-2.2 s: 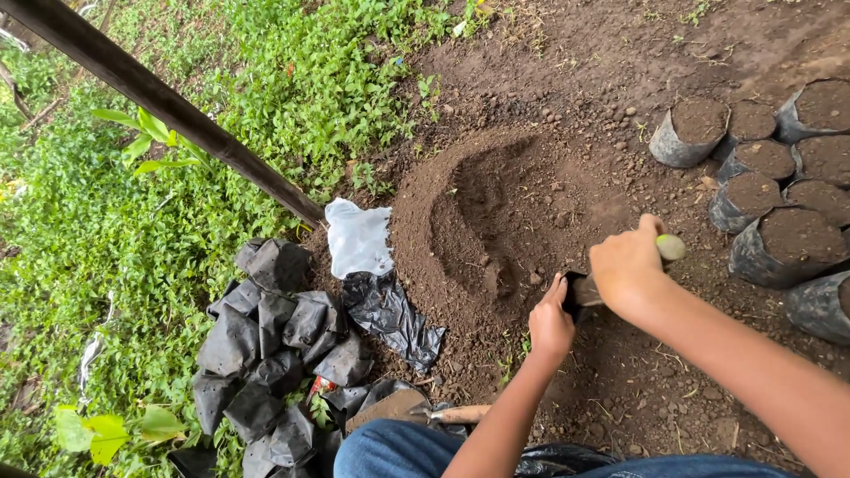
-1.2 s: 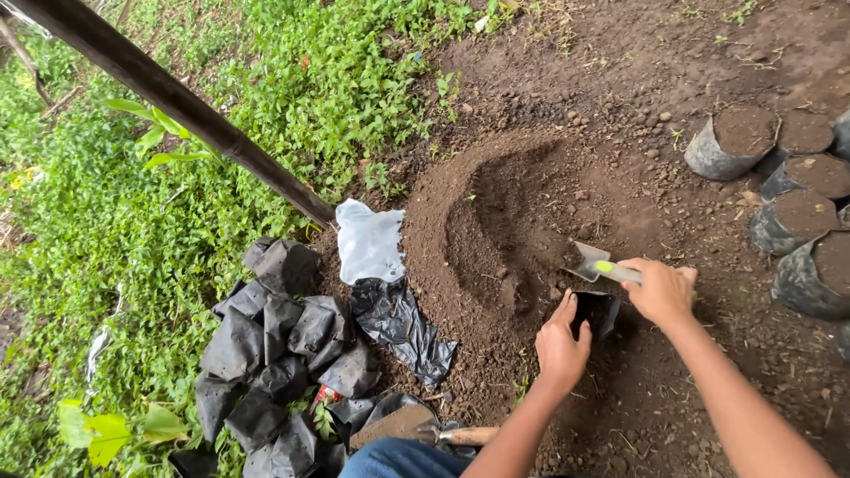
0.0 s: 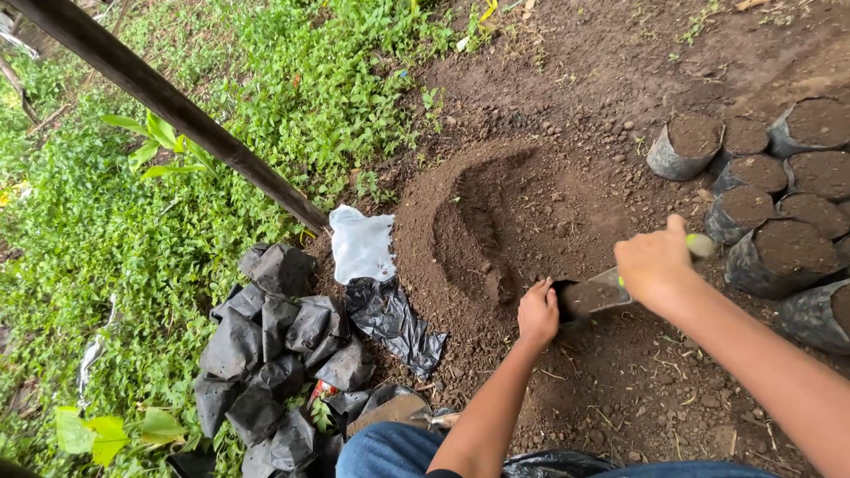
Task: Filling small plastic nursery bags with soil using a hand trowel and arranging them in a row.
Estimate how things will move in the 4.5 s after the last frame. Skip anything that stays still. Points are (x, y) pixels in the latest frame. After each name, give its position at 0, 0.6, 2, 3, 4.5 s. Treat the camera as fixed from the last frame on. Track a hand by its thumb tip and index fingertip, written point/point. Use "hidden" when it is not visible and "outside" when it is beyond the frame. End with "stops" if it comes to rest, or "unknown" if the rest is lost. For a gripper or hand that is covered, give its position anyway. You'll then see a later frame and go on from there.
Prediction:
hand trowel with grey-green handle: (614, 285) (637, 263) (640, 280) (600, 268) (635, 313)
left hand: (550, 291)/(548, 282) (546, 315)/(530, 286) (571, 333)/(565, 310) (557, 317)/(545, 291) (579, 320)/(550, 286)
right hand: (627, 284)/(643, 276) (672, 268)/(660, 266) (682, 292)/(674, 277) (630, 278)/(620, 268) (658, 352)/(663, 336)

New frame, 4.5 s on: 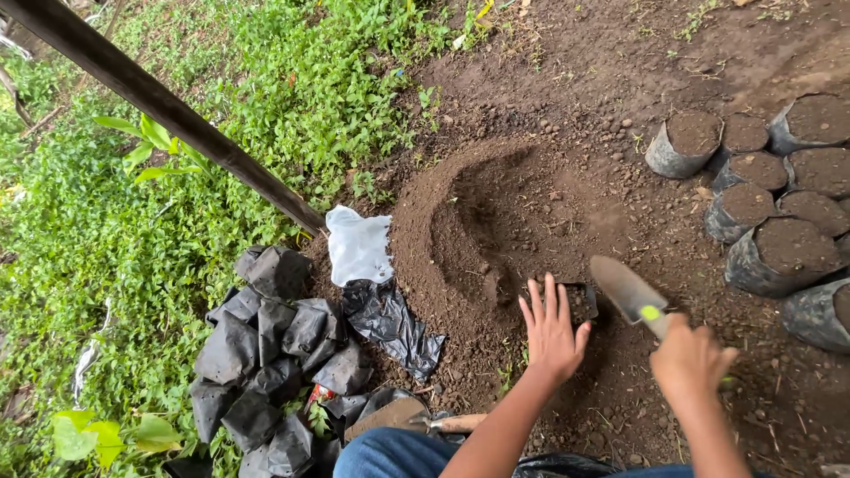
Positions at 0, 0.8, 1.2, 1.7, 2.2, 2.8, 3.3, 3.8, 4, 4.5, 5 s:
hand trowel with grey-green handle: (645, 309) (612, 293) (626, 298) (551, 240) (638, 275) (611, 250) (587, 244) (656, 284) (659, 282) (651, 270) (607, 267)
left hand: (588, 318)/(557, 284) (545, 299)/(533, 309) (530, 315)/(519, 291) (526, 312)/(507, 287) (556, 324)/(528, 289) (570, 320)/(554, 284) (547, 320)/(521, 285) (573, 328)/(545, 289) (573, 327)/(545, 285) (580, 326)/(572, 283) (566, 321)/(539, 290)
right hand: (670, 349)/(674, 333) (610, 304)/(619, 325) (643, 317)/(663, 313) (571, 245)/(570, 243) (673, 277)/(670, 276) (641, 254)/(644, 248) (615, 252)/(614, 245) (698, 295)/(692, 269) (701, 293)/(697, 271) (685, 280)/(687, 264) (632, 273)/(634, 264)

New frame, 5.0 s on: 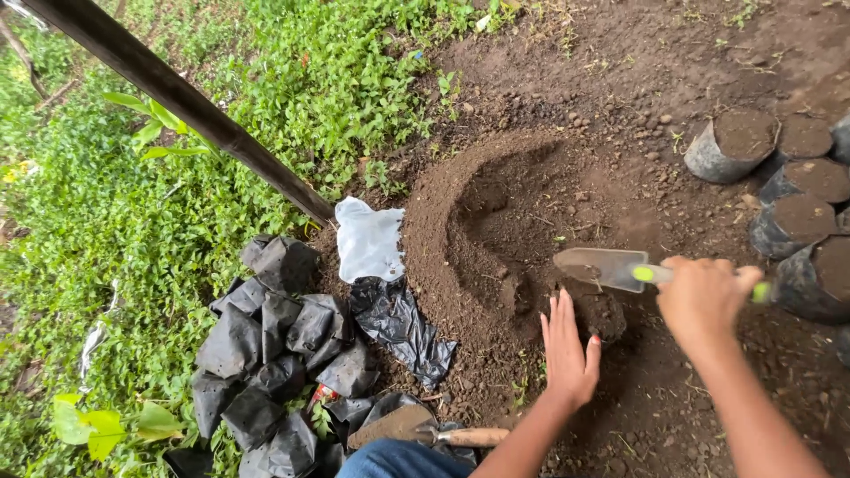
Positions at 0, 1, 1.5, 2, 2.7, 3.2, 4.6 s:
hand trowel with grey-green handle: (640, 272) (686, 296) (636, 294) (649, 298) (648, 307) (646, 305) (604, 260)
left hand: (592, 332)/(563, 294) (598, 332)/(569, 291) (616, 332)/(598, 291) (703, 377)/(765, 375) (578, 338)/(573, 319) (568, 310)/(561, 321) (563, 311)/(563, 303)
right hand: (669, 281)/(671, 271) (717, 323)/(730, 304) (661, 328)/(662, 302) (660, 312)/(664, 290) (668, 334)/(687, 330) (625, 321)/(632, 339) (633, 267)/(638, 271)

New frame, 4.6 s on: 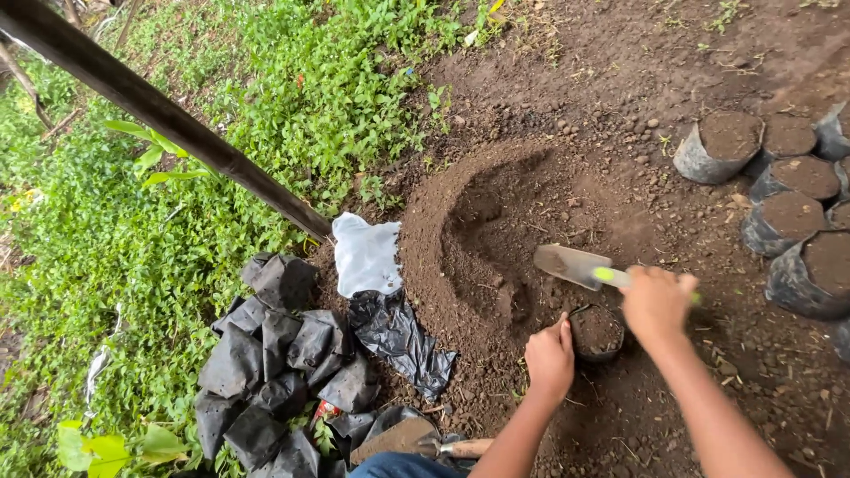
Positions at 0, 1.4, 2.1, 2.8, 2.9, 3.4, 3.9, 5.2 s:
hand trowel with grey-green handle: (600, 274) (665, 299) (640, 311) stops
small black plastic nursery bag: (596, 332) (606, 339) (598, 346) (729, 184) (734, 181) (757, 174) (752, 201) (752, 201)
left hand: (562, 326)/(562, 318) (606, 341)/(572, 305) (565, 334)/(556, 343) (682, 182)/(676, 188) (686, 176)/(677, 182) (710, 172)/(698, 183) (651, 195)/(654, 191) (363, 373)/(319, 387)
right hand: (628, 280)/(634, 284) (694, 337)/(699, 317) (614, 338)/(623, 348) (750, 190)/(763, 203) (751, 191)/(760, 204) (698, 230)/(703, 219) (663, 278)/(670, 249) (665, 396)/(667, 359)

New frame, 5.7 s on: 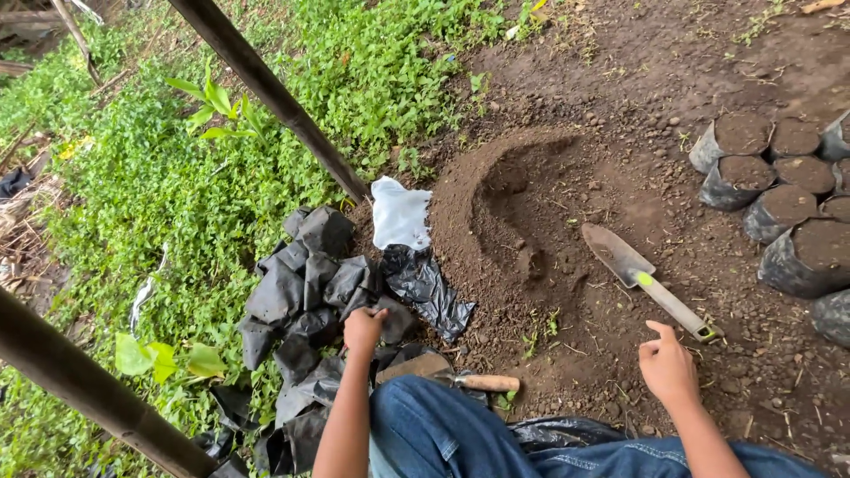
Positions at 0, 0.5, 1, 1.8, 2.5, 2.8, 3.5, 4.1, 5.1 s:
hand trowel with grey-green handle: (641, 276) (641, 276) (641, 276) (607, 295) (645, 285) (711, 288) (661, 275) (585, 238) (721, 279)
small black plastic nursery bag: (393, 320) (578, 355) (586, 353) (586, 330) (594, 310) (612, 288) (608, 290) (605, 286) (616, 286)
left hand: (386, 312)/(376, 318) (553, 355)/(552, 346) (564, 334)/(560, 333) (555, 336)/(562, 309) (564, 318)/(569, 292) (588, 300)/(592, 276) (586, 299)/(595, 275) (585, 303)/(586, 275) (605, 294)/(602, 291)
right hand: (647, 350)/(654, 326) (610, 335)/(616, 307) (634, 314)/(626, 311) (627, 325)/(629, 315) (672, 307)/(674, 289) (751, 320)/(750, 300) (681, 287)/(705, 280) (605, 249)/(598, 239) (780, 294)/(758, 278)

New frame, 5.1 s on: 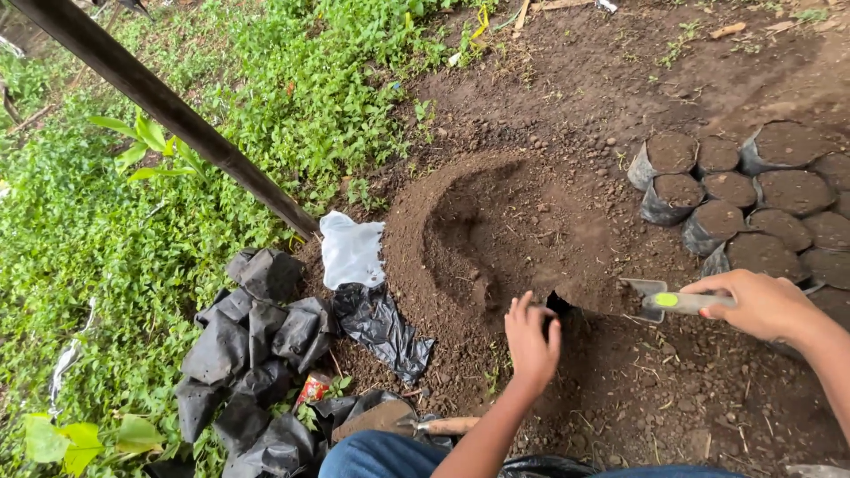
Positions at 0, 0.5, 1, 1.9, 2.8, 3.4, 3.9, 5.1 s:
hand trowel with grey-green handle: (657, 300) (616, 298) (599, 272) (634, 292) (581, 276) (584, 265) (629, 322) (630, 291)
small black plastic nursery bag: (560, 315) (566, 322) (564, 332) (555, 324) (563, 316) (563, 316) (571, 331) (567, 329)
left hand: (552, 322)/(549, 318) (546, 312)/(542, 300) (539, 323)/(539, 311) (558, 335)/(559, 334) (574, 334)/(561, 307) (549, 322)/(529, 300) (544, 319)/(545, 311) (540, 314)/(540, 296)
right hand: (710, 313)/(690, 297) (628, 306)/(650, 294) (619, 275)/(618, 274) (683, 301)/(666, 290) (608, 279)/(602, 275) (616, 283)/(609, 266) (663, 335)/(662, 328) (671, 301)/(660, 291)

